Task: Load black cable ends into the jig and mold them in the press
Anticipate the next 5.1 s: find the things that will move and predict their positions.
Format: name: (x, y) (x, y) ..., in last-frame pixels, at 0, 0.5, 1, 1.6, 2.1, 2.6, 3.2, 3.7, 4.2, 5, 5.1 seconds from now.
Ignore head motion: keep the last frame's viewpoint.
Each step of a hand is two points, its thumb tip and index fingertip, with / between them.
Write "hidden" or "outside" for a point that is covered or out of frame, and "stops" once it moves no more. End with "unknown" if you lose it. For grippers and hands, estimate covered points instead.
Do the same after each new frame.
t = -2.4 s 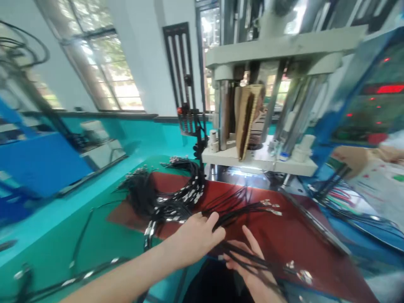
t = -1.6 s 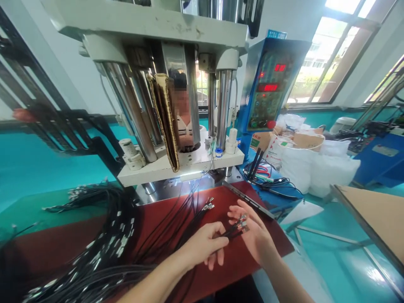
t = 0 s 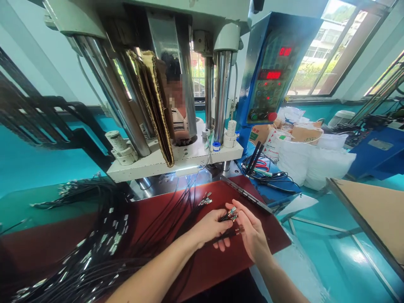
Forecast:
long metal jig bar: (246, 194) (246, 194) (246, 194) (245, 193) (240, 212) (237, 211) (239, 210) (237, 210) stops
left hand: (236, 221)/(235, 223) (229, 215)/(228, 217) (234, 234)/(234, 227) (236, 228)/(231, 228) (238, 229)/(231, 229) (236, 229)/(230, 231) (231, 217)/(227, 220) (234, 220)/(230, 223) (232, 220)/(228, 223) (235, 218)/(230, 224) (235, 216)/(231, 221)
right hand: (240, 210)/(233, 201) (241, 218)/(237, 205) (231, 203)/(219, 199) (264, 210)/(258, 205) (245, 215)/(237, 210) (242, 216)/(233, 209) stops

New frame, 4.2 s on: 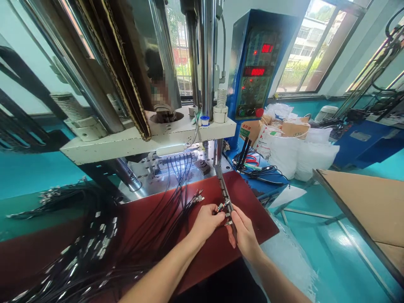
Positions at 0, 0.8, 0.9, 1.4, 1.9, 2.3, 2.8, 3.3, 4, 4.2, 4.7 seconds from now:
black cable bunch with metal plugs: (211, 218) (210, 219) (210, 218) (208, 217) (206, 218) (197, 217) (204, 216) (199, 216) (196, 215) stops
long metal jig bar: (228, 204) (227, 204) (226, 204) (229, 204) (223, 205) (225, 205) (225, 205) (225, 205) (218, 204) (221, 206) (221, 206)
left hand: (223, 214)/(219, 217) (225, 212)/(220, 218) (225, 210)/(221, 215) (224, 211)/(220, 214) (224, 211)/(218, 217) (211, 197)/(211, 202) (221, 201)/(217, 210) (211, 196)/(208, 199) (214, 198)/(206, 200) (209, 191)/(206, 197) (212, 194)/(206, 200)
right hand: (232, 211)/(226, 204) (229, 211)/(224, 205) (230, 211)/(224, 206) (233, 210)/(229, 200) (228, 211)/(224, 201) (230, 212)/(225, 201) (230, 212)/(224, 203) (230, 212)/(225, 202) (225, 214)/(221, 203) stops

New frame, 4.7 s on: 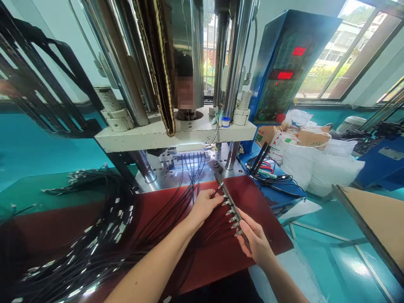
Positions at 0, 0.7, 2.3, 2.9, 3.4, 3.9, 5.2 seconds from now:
black cable bunch with metal plugs: (208, 215) (207, 217) (205, 239) stops
long metal jig bar: (234, 210) (237, 211) (237, 229) stops
black cable bunch with metal plugs: (181, 202) (181, 202) (181, 202) (182, 179) (171, 178) (168, 174) (220, 260)
long metal jig bar: (191, 156) (191, 156) (191, 156) hidden hidden hidden (255, 178)
left hand: (226, 197)/(219, 202) (215, 189)/(214, 198) (183, 175)/(183, 174) (187, 177)/(185, 175) (189, 172)/(186, 169) (187, 168)/(193, 172) (230, 213)/(231, 232)
right hand: (240, 219)/(233, 208) (243, 219)/(236, 207) (218, 173)/(216, 175) unknown

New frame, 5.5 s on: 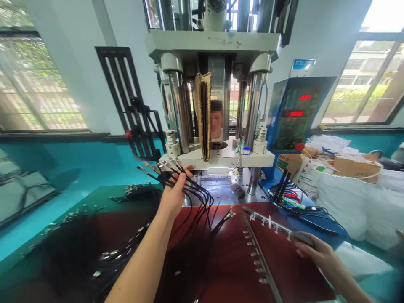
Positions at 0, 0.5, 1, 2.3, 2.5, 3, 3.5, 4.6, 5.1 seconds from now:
black cable bunch with metal plugs: (186, 183) (119, 171) (101, 194) (151, 193) (155, 195) (152, 204) (154, 193) (157, 207) (158, 209)
long metal jig bar: (278, 227) (264, 226) stops
left hand: (185, 171)/(188, 175) (72, 145)/(85, 150) (41, 172)/(43, 170) (50, 219)/(31, 233) (76, 222)/(50, 237) (140, 218)/(137, 222) (89, 230)/(94, 210) (89, 244)/(94, 241) (174, 287)/(180, 254)
right hand: (296, 242)/(294, 234) (249, 257)/(240, 240) (212, 285)/(195, 257) (137, 189)/(138, 190) (141, 189)/(142, 190) (138, 209)/(137, 202) (143, 193)/(143, 186) (155, 203)/(149, 202) (268, 266)/(262, 255)

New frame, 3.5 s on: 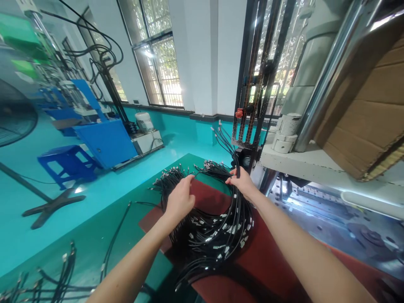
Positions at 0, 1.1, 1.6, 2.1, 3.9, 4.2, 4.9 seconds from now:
black cable bunch with metal plugs: outside outside outside outside (318, 229) (312, 229) (306, 232)
black cable bunch with metal plugs: (239, 185) (238, 200) (241, 205) (241, 205) hidden hidden hidden
left hand: (190, 195)/(195, 179) (187, 205)/(189, 203) outside/(275, 291) outside (310, 232)/(304, 233) (331, 223)/(322, 216) (311, 208)/(324, 209)
right hand: (230, 181)/(230, 174) (240, 197)/(233, 192) outside outside unknown

